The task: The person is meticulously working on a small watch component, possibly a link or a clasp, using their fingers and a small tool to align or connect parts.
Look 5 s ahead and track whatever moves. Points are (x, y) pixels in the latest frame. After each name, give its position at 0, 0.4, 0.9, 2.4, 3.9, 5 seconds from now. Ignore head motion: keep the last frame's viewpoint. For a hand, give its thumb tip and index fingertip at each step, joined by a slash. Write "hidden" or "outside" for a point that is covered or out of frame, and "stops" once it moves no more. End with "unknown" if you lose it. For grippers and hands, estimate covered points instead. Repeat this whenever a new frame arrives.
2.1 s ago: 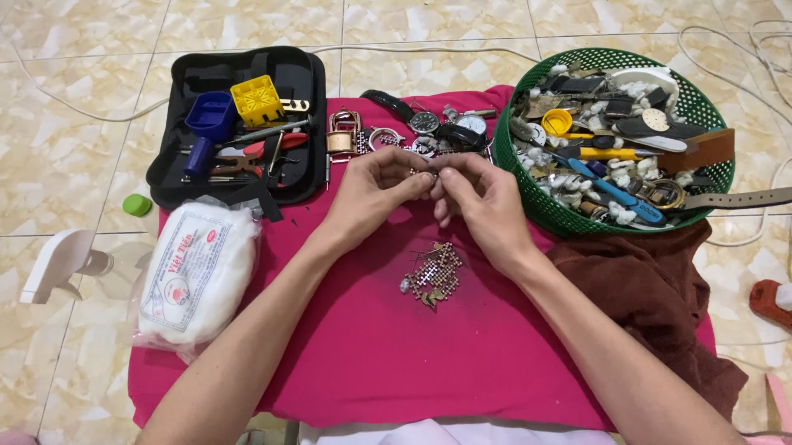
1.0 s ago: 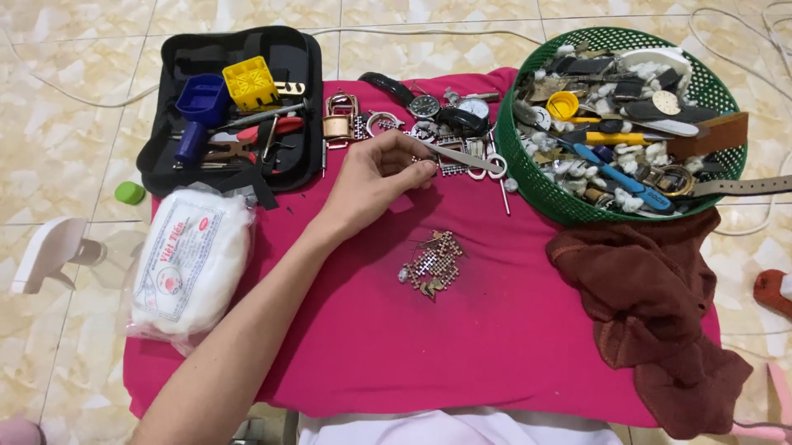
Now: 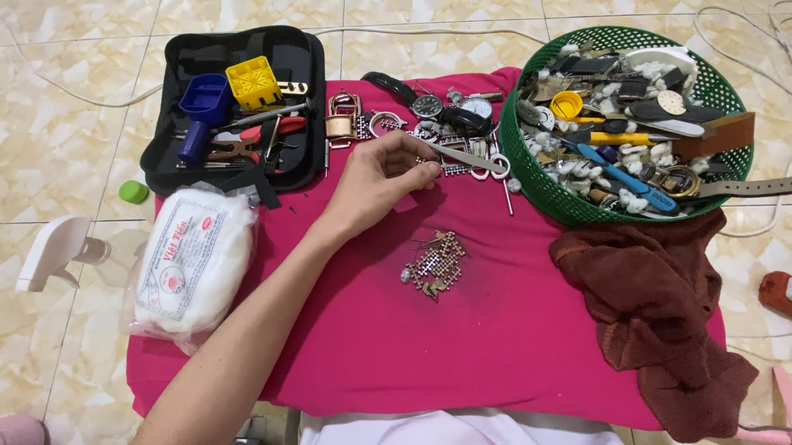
metal tweezers: (464, 156) (466, 157) (461, 157) (435, 149) hidden hidden
left hand: (435, 174)/(433, 156) (435, 172)/(434, 159) (434, 172)/(432, 156) (421, 154)/(427, 140) (423, 157)/(430, 144) (428, 164)/(432, 148)
right hand: (676, 358)/(691, 363) (650, 354)/(658, 322) (489, 389)/(483, 384) (452, 148)/(451, 146) (445, 158)/(444, 152) (445, 158)/(442, 150)

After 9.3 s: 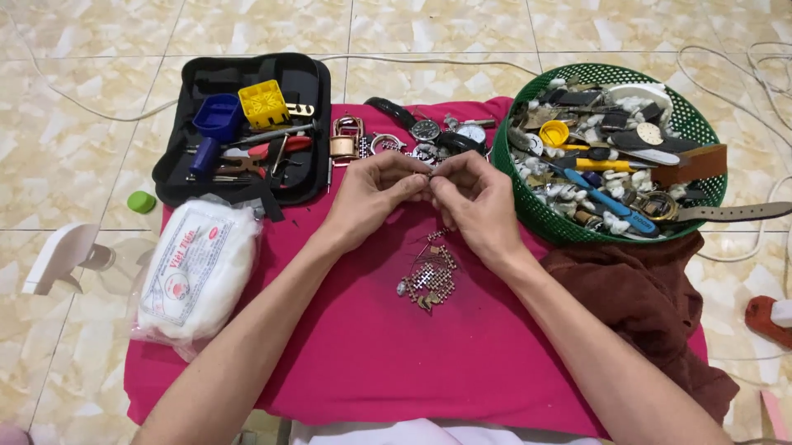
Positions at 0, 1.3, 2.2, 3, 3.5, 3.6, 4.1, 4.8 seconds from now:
left hand: (424, 179)/(428, 165) (425, 179)/(427, 163) (422, 177)/(427, 162) (434, 192)/(437, 160) stops
right hand: (438, 181)/(437, 171) (439, 177)/(440, 166) (452, 174)/(451, 165) (443, 177)/(441, 167) stops

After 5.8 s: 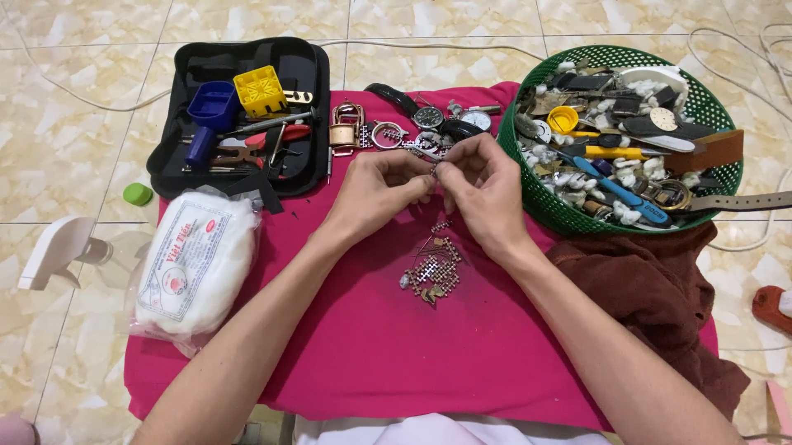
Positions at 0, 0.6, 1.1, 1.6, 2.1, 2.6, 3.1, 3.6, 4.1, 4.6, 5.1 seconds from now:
left hand: (428, 188)/(436, 176) (427, 188)/(435, 178) (427, 189)/(428, 190) (428, 187)/(430, 190) (429, 184)/(434, 187) (431, 183)/(434, 189) (431, 180)/(433, 192) (431, 178)/(431, 191) (431, 182)/(429, 194) (430, 181)/(429, 195) (425, 179)/(423, 200)

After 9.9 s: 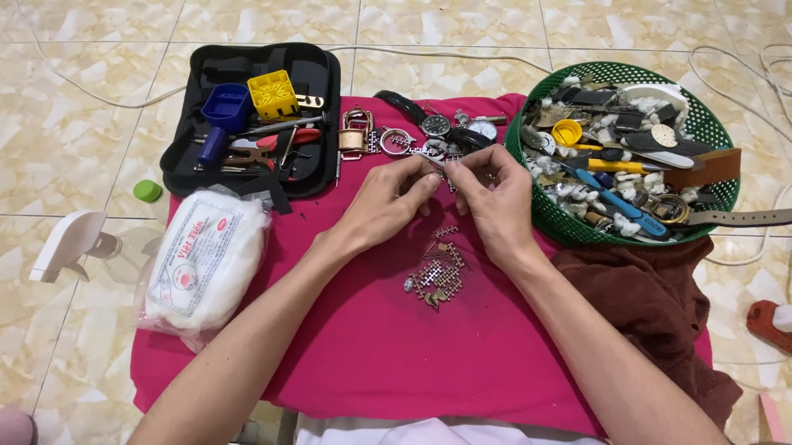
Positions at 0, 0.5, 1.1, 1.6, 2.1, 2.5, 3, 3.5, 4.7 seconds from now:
small watch band link section: (448, 179) (434, 172) (436, 167) (435, 165) (435, 174) stops
left hand: (432, 181)/(438, 194) (425, 165)/(437, 174) (426, 172)/(439, 155) (431, 177)/(438, 150) (428, 175)/(435, 161) stops
right hand: (452, 168)/(457, 168) (439, 180)/(445, 175) (439, 180)/(442, 172) (442, 178)/(444, 164) stops

